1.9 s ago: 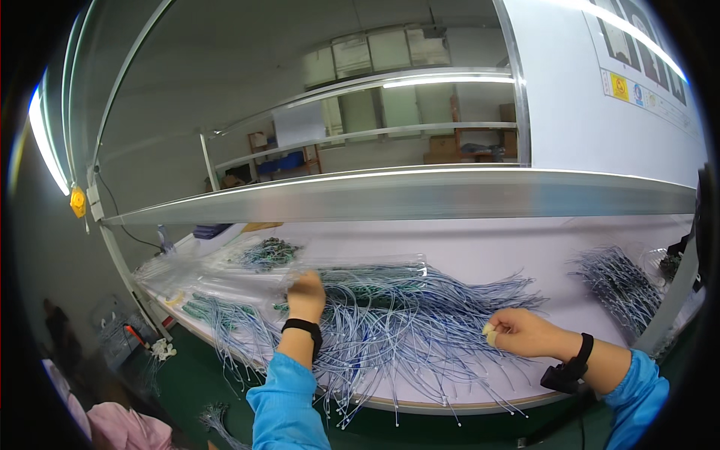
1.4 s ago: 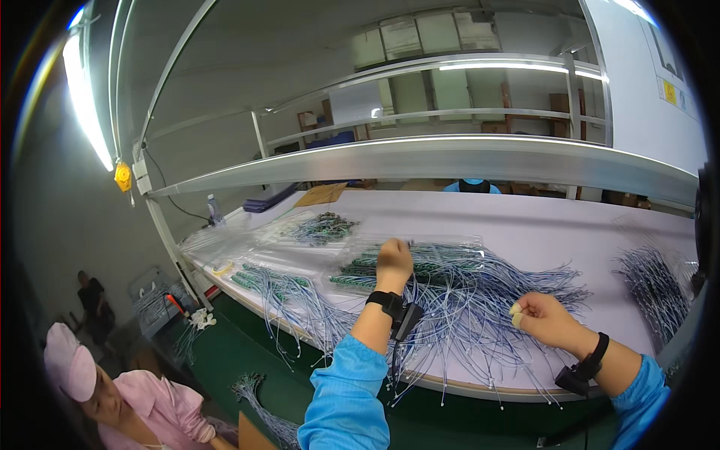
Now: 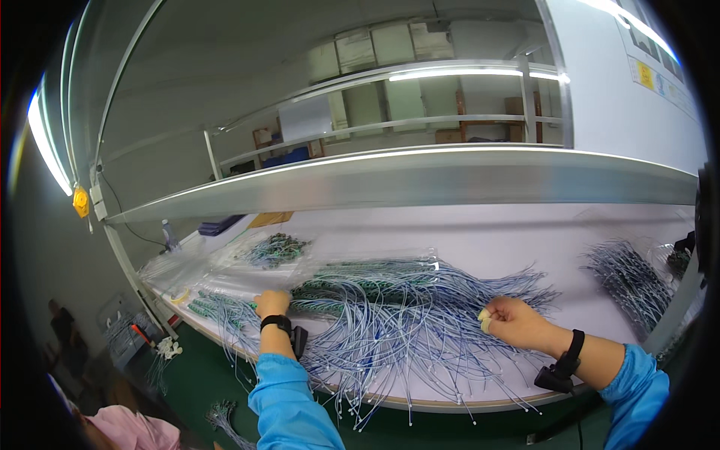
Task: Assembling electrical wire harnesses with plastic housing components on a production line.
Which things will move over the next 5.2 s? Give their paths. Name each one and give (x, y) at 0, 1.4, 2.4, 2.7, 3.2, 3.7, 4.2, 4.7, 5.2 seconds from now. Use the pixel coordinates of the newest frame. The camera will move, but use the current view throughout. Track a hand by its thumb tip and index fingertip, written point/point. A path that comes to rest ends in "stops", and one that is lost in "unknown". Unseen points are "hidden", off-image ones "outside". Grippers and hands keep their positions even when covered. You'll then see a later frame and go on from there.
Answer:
clear plastic tray of wired circuit boards: (366, 281) (405, 256) (508, 359) (556, 388) hidden hidden hidden outside outside
left hand: (283, 293)/(273, 298) (295, 238)/(300, 248) (229, 280)/(234, 303) (225, 319)/(235, 339) outside outside unknown
right hand: (484, 327)/(482, 321) (518, 260)/(510, 257) (637, 318)/(629, 315) (660, 334)/(650, 332) unknown

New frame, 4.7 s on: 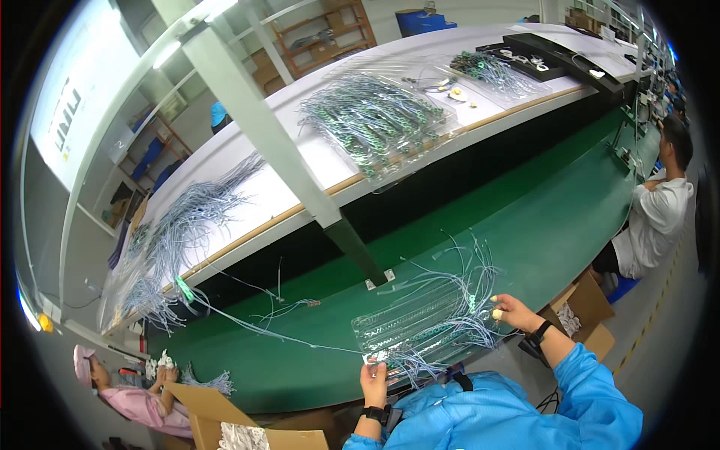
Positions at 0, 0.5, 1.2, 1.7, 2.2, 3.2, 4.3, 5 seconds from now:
clear plastic tray of wired circuit boards: (425, 326) (424, 311) (415, 312) stops
small bunch of blue-white wires: hidden (286, 355) (286, 348) (291, 349) (270, 336) (174, 328) (182, 241) (342, 347)
loose blue-white wires with small boards: (290, 307) (290, 307) (290, 307) (299, 302) (318, 346) hidden hidden hidden
left hand: (382, 366)/(374, 359) (381, 336)/(372, 332) (299, 354)/(293, 358) (299, 351)/(301, 354) (301, 347)/(304, 345) (200, 332)/(205, 328) (208, 236)/(210, 234) (344, 373)/(350, 363)
right hand: (494, 314)/(491, 300) (490, 309)/(488, 294) (387, 338)/(386, 330) (323, 305)/(324, 299) (346, 352)/(342, 346) (216, 255)/(212, 259) (214, 239)/(211, 245) (338, 400)/(325, 392)

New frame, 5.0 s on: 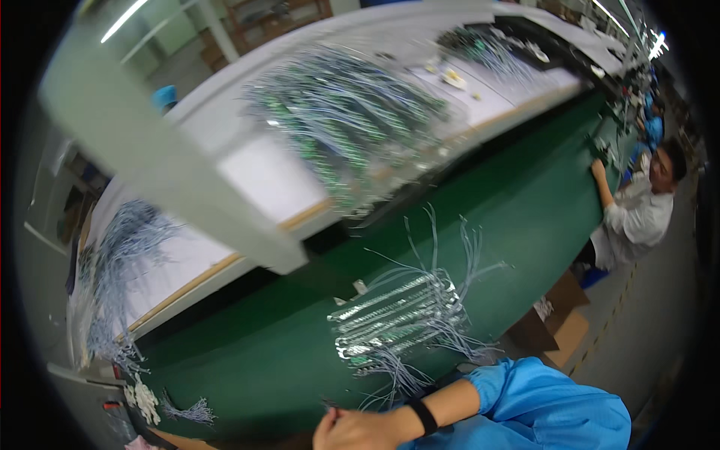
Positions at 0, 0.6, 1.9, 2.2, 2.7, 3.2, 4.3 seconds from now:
small bunch of blue-white wires: (334, 413) (401, 410) (363, 391) (390, 365) (473, 303) (532, 246) hidden
left hand: (337, 423)/(340, 410) (393, 409)/(404, 411) (371, 405)/(375, 391) (401, 373)/(403, 367) (467, 287)/(466, 287) (535, 237)/(531, 235) outside
right hand: outside outside (393, 396)/(379, 378) (422, 367)/(414, 357) (528, 305)/(528, 296) (558, 306)/(555, 308) (402, 415)/(396, 414)

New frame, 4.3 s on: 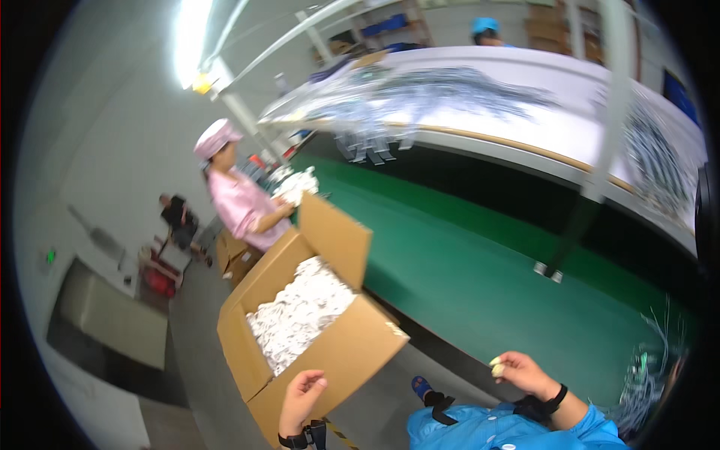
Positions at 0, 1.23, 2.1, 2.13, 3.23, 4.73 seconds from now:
handful of white plastic housings: hidden (327, 325) (330, 320) (329, 321) (379, 273) (503, 299)
left hand: (318, 378)/(320, 373) (315, 325)/(307, 343) (323, 320)/(328, 326) (321, 321)/(329, 322) (390, 292)/(398, 282) (263, 351)/(267, 350)
right hand: (496, 371)/(491, 367) (326, 304)/(340, 294) (322, 310)/(344, 307) (320, 310)/(341, 307) (378, 294)/(390, 262) (532, 250)/(533, 249)

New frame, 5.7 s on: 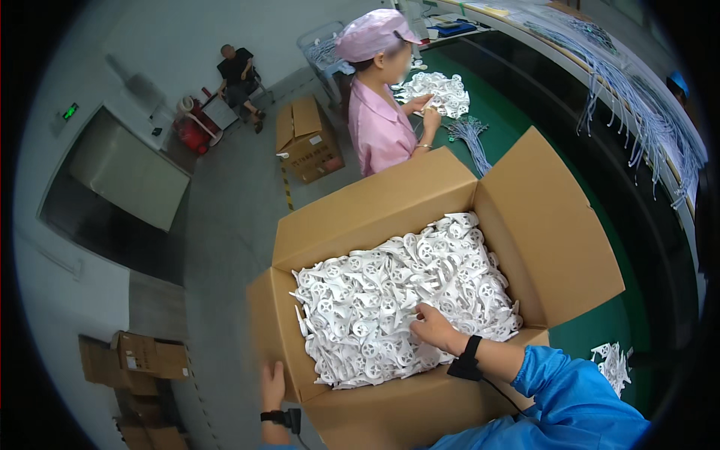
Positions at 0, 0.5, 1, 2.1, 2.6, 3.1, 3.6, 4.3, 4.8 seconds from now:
handful of white plastic housings: hidden (355, 344) (357, 340) (355, 321) (387, 317) (616, 371) (608, 402) (620, 402) hidden
left hand: (282, 364)/(277, 360) (313, 353)/(310, 350) (332, 342)/(341, 350) (349, 328)/(355, 318) (380, 343)/(365, 313) (589, 384)/(599, 354) (598, 411)/(601, 399) (605, 413)/(609, 404) (347, 346)/(328, 343)
right hand: (411, 325)/(412, 315) (380, 303)/(382, 287) (367, 319)/(375, 299) (362, 324)/(369, 319) (405, 329)/(403, 300) (610, 399)/(630, 368) (597, 417)/(604, 411) (622, 414)/(635, 408) (445, 331)/(448, 318)

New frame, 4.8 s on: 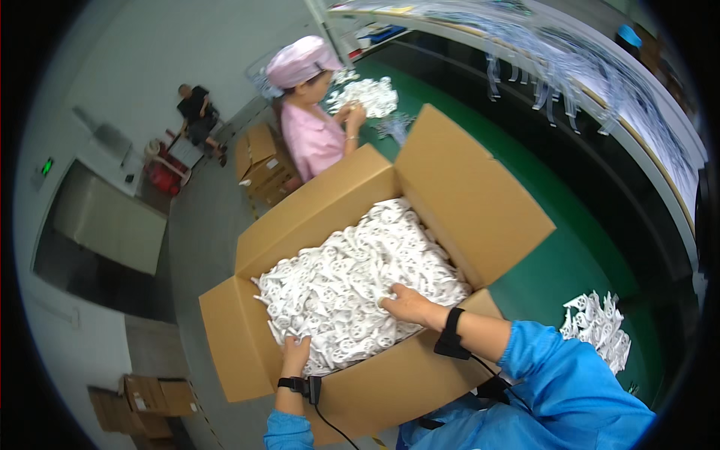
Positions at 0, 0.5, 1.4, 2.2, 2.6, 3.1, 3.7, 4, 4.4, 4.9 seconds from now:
handful of white plastic housings: (354, 332) (347, 345) (342, 340) (503, 297) (577, 301) (561, 301) (552, 298) (552, 298) (552, 298) hidden
blue plastic stool: hidden hidden hidden hidden hidden hidden hidden (471, 417) (471, 417) (437, 448)
left hand: (308, 340)/(294, 340) (331, 341)/(327, 345) (326, 330)/(344, 328) (464, 335)/(461, 305) (575, 300)/(571, 279) (547, 292)/(543, 274) (520, 345)/(523, 344) (497, 388)/(496, 390) (464, 382)/(462, 384) (463, 331)/(463, 331)
right hand: (380, 305)/(387, 295) (354, 327)/(374, 318) (341, 323)/(358, 321) (534, 305)/(542, 261) (586, 302)/(591, 294) (579, 313)/(589, 305) (528, 373)/(530, 365) (514, 399)/(514, 400) (491, 436)/(486, 442) outside

